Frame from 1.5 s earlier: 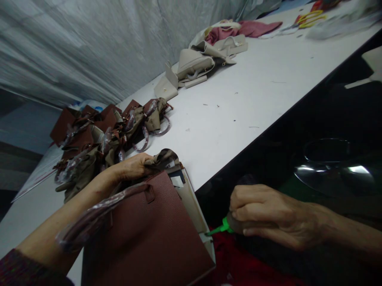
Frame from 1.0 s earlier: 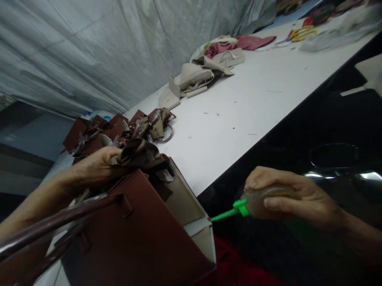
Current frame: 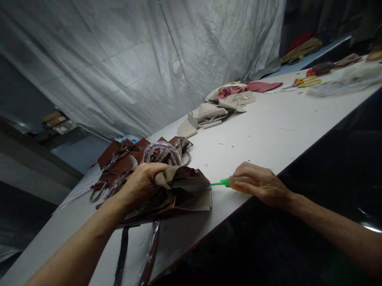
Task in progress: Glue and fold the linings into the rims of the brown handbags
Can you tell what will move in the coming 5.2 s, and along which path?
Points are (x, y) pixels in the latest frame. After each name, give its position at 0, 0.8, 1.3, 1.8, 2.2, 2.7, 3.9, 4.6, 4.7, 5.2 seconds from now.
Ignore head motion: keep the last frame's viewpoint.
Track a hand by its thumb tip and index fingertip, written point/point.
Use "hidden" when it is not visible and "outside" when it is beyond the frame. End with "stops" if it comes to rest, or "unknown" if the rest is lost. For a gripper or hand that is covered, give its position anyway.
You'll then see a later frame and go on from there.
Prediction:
brown handbag with olive lining: (172, 193) (169, 191) (169, 191) (170, 191) (169, 193) (167, 197) (172, 231) (173, 230) (172, 230) (173, 226)
glue bottle with green nozzle: (240, 184) (228, 177) (226, 178) (226, 178) (231, 187) (232, 191) (230, 200) (233, 196) (232, 198) (233, 193)
left hand: (165, 181)/(171, 183) (167, 178)/(173, 179) (168, 180)/(173, 181) (169, 180)/(174, 180) (167, 181)/(173, 182) (165, 185)/(171, 188) (178, 222)/(184, 216) stops
right hand: (237, 184)/(234, 183) (222, 176)/(224, 176) (221, 178)/(223, 179) (219, 179)/(221, 181) (224, 184)/(226, 184) (226, 187)/(228, 187) (223, 196)/(228, 197) (225, 192)/(227, 192) (225, 194)/(227, 194) (224, 189)/(226, 190)

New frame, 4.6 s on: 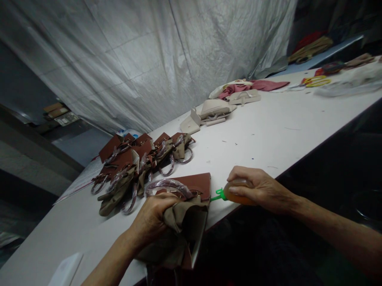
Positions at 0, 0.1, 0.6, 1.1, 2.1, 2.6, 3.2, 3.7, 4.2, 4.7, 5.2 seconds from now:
brown handbag with olive lining: (177, 222) (176, 223) (177, 218) (177, 221) (180, 224) (181, 224) (181, 225) (159, 214) (154, 196) (165, 184) (177, 191)
glue bottle with green nozzle: (238, 192) (237, 194) (238, 189) (235, 198) (242, 229) (249, 249) (239, 220) (268, 212) (279, 187) (238, 140) (223, 163)
left hand: (181, 215)/(188, 211) (180, 214)/(187, 211) (182, 214)/(188, 209) (182, 218)/(189, 210) (184, 222)/(191, 214) (183, 222)/(192, 214) (183, 223)/(194, 212) (148, 196)/(159, 188) (147, 180)/(149, 183) (158, 232)/(174, 225) (170, 227)/(174, 230)
right hand: (230, 188)/(231, 188) (230, 190)/(231, 190) (229, 185)/(230, 186) (229, 199)/(232, 200) (240, 241)/(243, 242) (245, 255)/(245, 260) (236, 225)/(237, 228) (264, 204)/(255, 196) (282, 174)/(262, 172) (238, 124)/(231, 127) (222, 145)/(211, 153)

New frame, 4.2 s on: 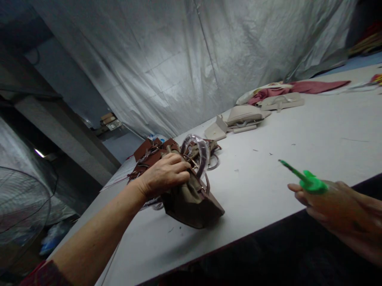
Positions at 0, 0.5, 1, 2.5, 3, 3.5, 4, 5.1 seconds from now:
brown handbag with olive lining: (190, 192) (202, 182) (210, 192) (187, 199) (190, 187) (209, 204) (205, 204) (211, 228)
glue bottle with green nozzle: (334, 205) (279, 148) (264, 168) (220, 201) (296, 208) (322, 210) (289, 199) (285, 188)
left hand: (185, 178)/(185, 181) (199, 222)/(211, 219) (205, 222)/(209, 227) (175, 188)/(175, 182) (161, 157)/(161, 161) (219, 163)/(209, 169) (225, 162)/(215, 168) (223, 187)/(225, 189)
right hand: (340, 191)/(310, 186) (279, 132)/(270, 135) (264, 152)/(250, 159) (223, 182)/(216, 185) (292, 189)/(276, 185) (325, 193)/(309, 193) (290, 182)/(281, 187) (284, 175)/(281, 181)

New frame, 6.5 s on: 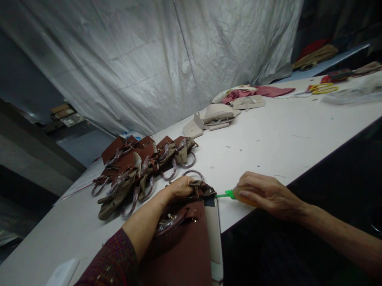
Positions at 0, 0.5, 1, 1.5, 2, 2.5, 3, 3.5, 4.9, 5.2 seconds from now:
brown handbag with olive lining: (184, 237) (184, 244) (183, 248) (184, 251) (183, 252) (183, 252) (174, 233) (172, 215) (156, 227) (155, 228)
glue bottle with green nozzle: (247, 195) (251, 213) (257, 235) (262, 253) (257, 255) (261, 269) (261, 254) (262, 214) (227, 181) (235, 194)
left hand: (202, 194)/(204, 196) (202, 194)/(203, 195) (200, 194)/(201, 196) (202, 194)/(205, 195) (201, 195)/(203, 195) (202, 195)/(207, 194) (182, 175)/(185, 176) (175, 192)/(172, 196) (154, 214)/(157, 228) (161, 200)/(161, 212)
right hand: (244, 195)/(241, 197) (251, 214)/(247, 216) (254, 231)/(252, 238) (264, 259)/(252, 260) (261, 267)/(250, 271) (266, 277)/(253, 278) (258, 260)/(255, 259) (256, 220)/(253, 202) (221, 186)/(220, 174) (228, 199)/(227, 188)

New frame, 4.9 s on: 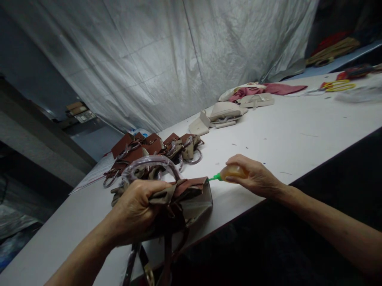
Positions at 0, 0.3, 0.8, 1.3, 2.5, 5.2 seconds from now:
brown handbag with olive lining: (170, 208) (169, 208) (166, 211) (161, 214) (170, 236) hidden
glue bottle with green nozzle: (233, 173) (240, 185) (237, 193) (228, 184) (230, 197) (238, 211)
left hand: (168, 197)/(170, 209) (174, 186)/(173, 197) (173, 190)/(174, 200) (175, 194)/(176, 203) (163, 242)/(165, 258) unknown
right hand: (227, 178)/(227, 167) (233, 190)/(232, 180) (230, 192)/(231, 184) (226, 190)/(222, 182) (224, 198)/(225, 191) (234, 215)/(235, 208)

